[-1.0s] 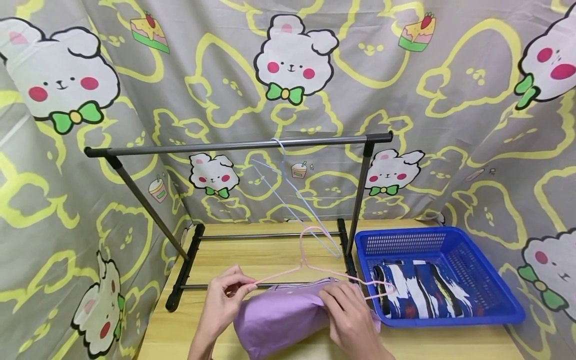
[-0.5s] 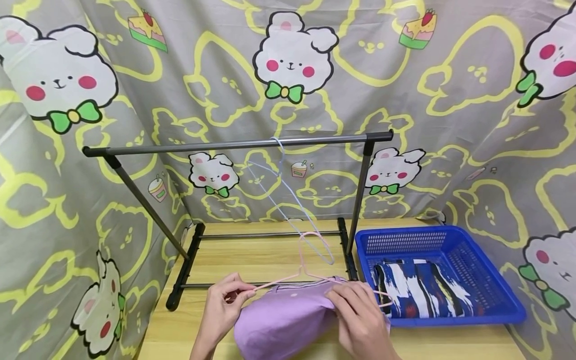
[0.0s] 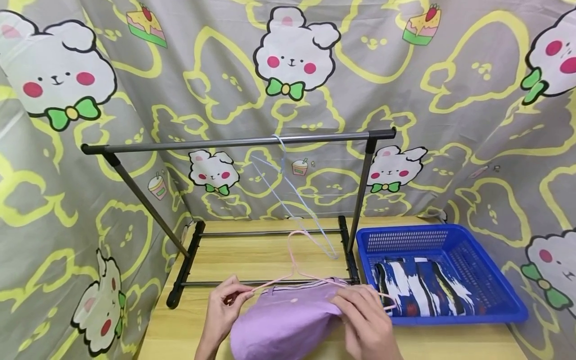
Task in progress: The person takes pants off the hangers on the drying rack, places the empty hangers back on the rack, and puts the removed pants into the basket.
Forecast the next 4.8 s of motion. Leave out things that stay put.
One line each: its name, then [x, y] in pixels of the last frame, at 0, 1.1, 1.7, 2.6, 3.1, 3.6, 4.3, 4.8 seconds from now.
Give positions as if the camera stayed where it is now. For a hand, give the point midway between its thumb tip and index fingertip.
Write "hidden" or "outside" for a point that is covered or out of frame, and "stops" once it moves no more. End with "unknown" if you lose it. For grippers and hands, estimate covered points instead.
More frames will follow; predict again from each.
pink clothes hanger: [299, 278] [241, 252] [203, 213] [192, 189] [196, 194] [195, 194] [191, 197] [191, 197]
folded purple pants: [290, 319] [331, 316] [337, 310] [344, 306] [345, 307] [339, 306] [319, 306] [323, 308]
left hand: [253, 295] [199, 290] [171, 267] [161, 235] [166, 239] [165, 246] [266, 280] [308, 309]
right hand: [340, 307] [378, 294] [387, 290] [395, 288] [394, 286] [389, 283] [369, 280] [363, 284]

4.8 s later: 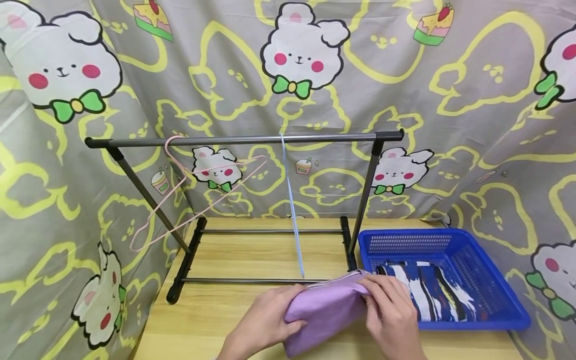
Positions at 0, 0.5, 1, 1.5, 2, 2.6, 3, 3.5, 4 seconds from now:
folded purple pants: [325, 311] [345, 315] [396, 312] [439, 276] [435, 245] [426, 276] [424, 282] stops
left hand: [309, 311] [318, 309] [366, 297] [408, 266] [419, 265] [412, 304] [411, 308] stops
right hand: [366, 289] [376, 306] [434, 303] [480, 260] [482, 245] [449, 291] [435, 287] stops

